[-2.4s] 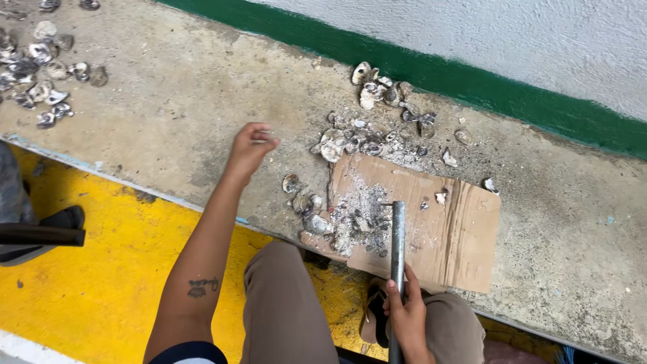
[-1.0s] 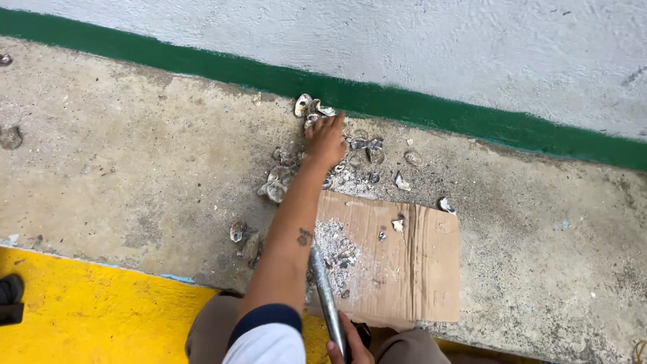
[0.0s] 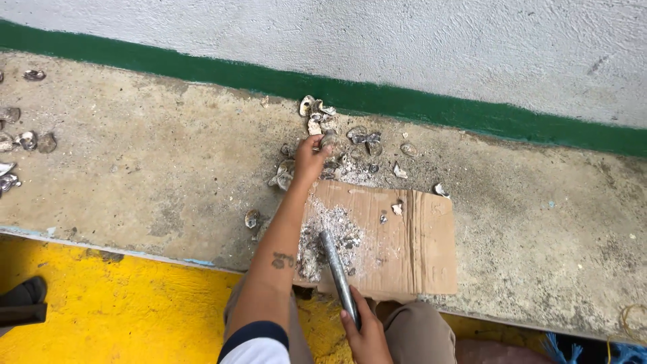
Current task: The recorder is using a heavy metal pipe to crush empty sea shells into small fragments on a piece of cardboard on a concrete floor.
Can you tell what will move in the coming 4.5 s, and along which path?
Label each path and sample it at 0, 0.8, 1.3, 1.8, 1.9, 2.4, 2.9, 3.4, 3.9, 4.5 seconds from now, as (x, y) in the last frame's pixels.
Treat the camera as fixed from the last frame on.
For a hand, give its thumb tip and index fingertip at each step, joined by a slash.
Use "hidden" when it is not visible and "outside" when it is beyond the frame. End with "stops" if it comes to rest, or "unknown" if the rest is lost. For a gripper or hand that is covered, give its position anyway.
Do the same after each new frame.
metal pipe with a spike at its tip: (346, 298) (385, 311) (360, 296) (365, 291) (358, 293) (357, 289) (360, 286) (364, 288) (354, 290) (363, 287)
gray-brown oyster shell: (327, 148) (330, 228) (324, 236) stops
left hand: (330, 147)/(325, 138) (330, 226)/(332, 219) (329, 250)/(322, 228) (334, 247)/(322, 231) stops
right hand: (343, 311)/(353, 290) (376, 311)/(389, 288) (353, 302)/(364, 278) (358, 303)/(373, 280) (352, 302)/(366, 279) (352, 299)/(362, 275) (356, 298)/(368, 274) (358, 302)/(373, 278) (350, 300)/(361, 275) (357, 302)/(372, 280)

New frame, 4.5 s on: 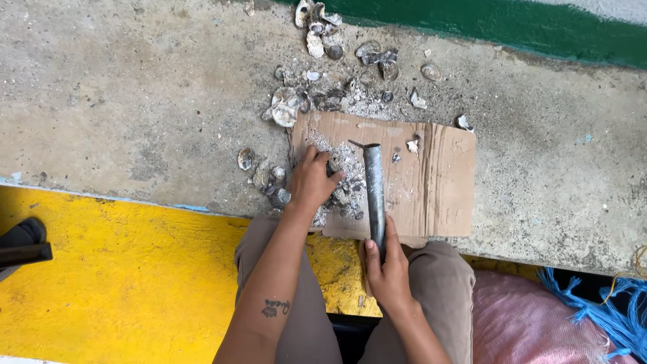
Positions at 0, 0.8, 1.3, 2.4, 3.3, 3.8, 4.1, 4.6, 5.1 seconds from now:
metal pipe with a spike at its tip: (377, 224) (374, 227) (364, 228) (363, 228) (371, 229) (379, 235) stops
gray-brown oyster shell: (334, 165) (333, 166) (333, 165) (332, 166) (336, 167) (332, 142) (335, 145) (337, 147) (343, 152)
left hand: (343, 176)/(328, 158) (341, 175)/(327, 157) (341, 176)/(327, 158) (339, 178)/(324, 158) (340, 176)/(325, 158) (339, 147)/(330, 141) (340, 153)/(331, 141) (338, 153)/(331, 147) (337, 151)/(336, 151)
right hand: (370, 242)/(388, 217) (366, 242)/(384, 216) (361, 238)/(375, 212) (359, 237)/(371, 213) (367, 238)/(380, 212) (372, 241)/(385, 214) (370, 241)/(381, 214) (368, 236)/(381, 212) (372, 239)/(387, 216)

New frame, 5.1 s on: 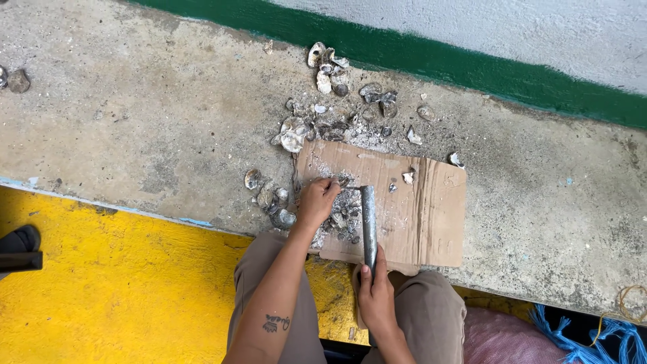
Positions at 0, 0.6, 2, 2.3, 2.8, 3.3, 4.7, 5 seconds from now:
metal pipe with a spike at its tip: (370, 259) (380, 262) (376, 248) (368, 249) (377, 250) (363, 248) (375, 247) (373, 247)
gray-brown oyster shell: (342, 183) (342, 177) (341, 182) (341, 184) (338, 185) (339, 181) (325, 164) (329, 168)
left hand: (337, 182)/(335, 182) (342, 192)/(338, 167) (346, 195)/(334, 174) (345, 195)/(334, 175) (344, 193)/(333, 174) (344, 192)/(334, 173) (330, 172)/(323, 161) (333, 174)/(328, 159)
right hand: (366, 265)/(381, 244) (375, 263)/(388, 242) (368, 256)/(386, 233) (364, 257)/(379, 233) (369, 258)/(388, 236) (360, 254)/(375, 231) (370, 249)/(381, 227) (366, 255)/(383, 230)

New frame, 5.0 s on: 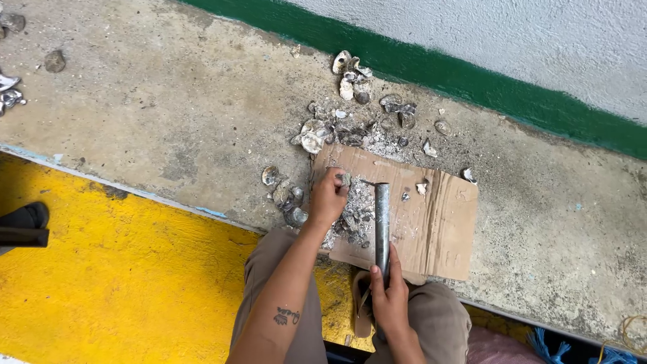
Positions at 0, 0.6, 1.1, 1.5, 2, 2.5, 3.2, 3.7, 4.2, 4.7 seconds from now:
metal pipe with a spike at its tip: (382, 260) (376, 258) (378, 257) (382, 260) (393, 263) (378, 265) (397, 264) (395, 266) (407, 262) (405, 262)
gray-brown oyster shell: (343, 181) (343, 182) (346, 183) (341, 172) (343, 168) (351, 192) (214, 134) hidden hidden hidden
left hand: (346, 187)/(342, 172) (346, 190)/(340, 183) (345, 190)/(344, 188) (332, 177)/(330, 168) (331, 174)/(331, 163) (346, 188)/(346, 185) (213, 128)/(208, 123) (255, 161)/(241, 140) (354, 183)/(356, 166) (356, 183)/(366, 169)
right hand: (375, 267)/(392, 245) (370, 264)/(388, 241) (371, 259)/(388, 236) (375, 261)/(391, 241) (383, 261)/(400, 243) (369, 268)/(389, 245) (387, 264)/(408, 246) (385, 267)/(405, 247) (397, 262)/(418, 245) (396, 262)/(416, 245)

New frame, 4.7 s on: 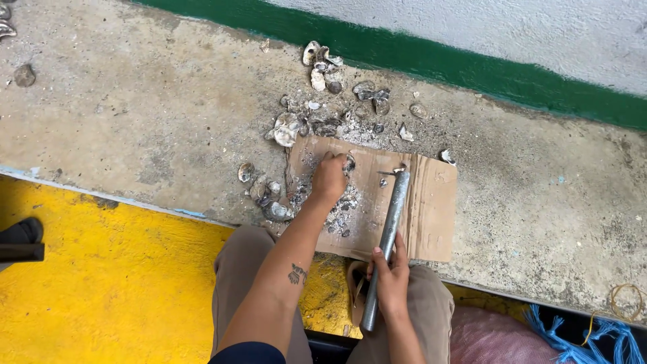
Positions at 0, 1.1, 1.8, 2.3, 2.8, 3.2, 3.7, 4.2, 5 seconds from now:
metal pipe with a spike at its tip: (385, 249) (378, 250) (374, 242) (373, 244) (372, 250) (367, 246) (367, 246) (360, 248) (365, 245)
dark oyster shell with pale interior: (381, 106) (381, 106) (386, 104) (374, 125) (337, 177) (335, 180) (335, 183) stops
left hand: (336, 174)/(344, 159) (61, 46)/(60, 46) (385, 112)/(376, 110) (370, 129)/(368, 128) (328, 186)/(336, 180) (332, 186)/(323, 178) (334, 187)/(328, 177) stops
right hand: (376, 249)/(396, 231) (368, 247)/(387, 228) (363, 252)/(381, 233) (362, 248)/(379, 227) (363, 253)/(381, 229) (358, 251)/(375, 226) (358, 254)/(375, 230) (354, 257)/(369, 232) (359, 255)/(377, 232)

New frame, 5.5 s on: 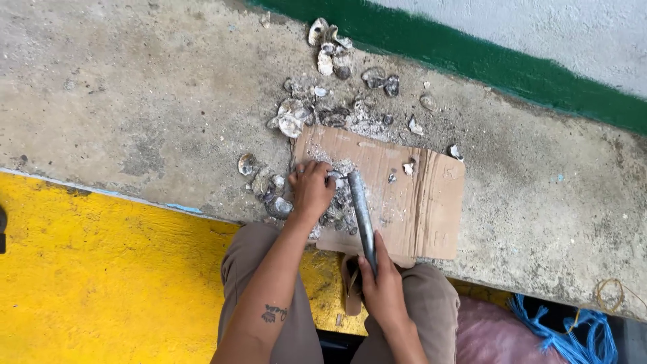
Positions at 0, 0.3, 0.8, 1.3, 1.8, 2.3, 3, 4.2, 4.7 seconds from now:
metal pipe with a spike at its tip: (369, 247) (368, 247) (374, 248) (380, 252) (378, 253) (377, 254) (366, 246) (382, 250) (382, 252)
dark oyster shell with pale interior: (335, 179) (337, 179) (338, 181) (344, 179) (344, 173) (335, 172) (331, 170) (323, 188) (323, 188)
cream-white oyster shell: (292, 110) (292, 110) (292, 110) (292, 110) (292, 110) (292, 110) (292, 110) (295, 103) (339, 88)
left hand: (332, 180)/(330, 170) (333, 181)/(332, 171) (334, 180)/(333, 169) (340, 183)/(327, 178) (341, 181)/(332, 175) (325, 176)/(321, 171) (324, 176)/(321, 168) (312, 132)/(311, 119) (330, 95)/(329, 92)
right hand: (362, 259)/(379, 233) (362, 258)/(378, 231) (367, 263)/(386, 234) (371, 260)/(390, 235) (370, 256)/(388, 233) (368, 258)/(388, 234) (359, 254)/(375, 228) (371, 250)/(391, 227) (372, 253)/(390, 230)

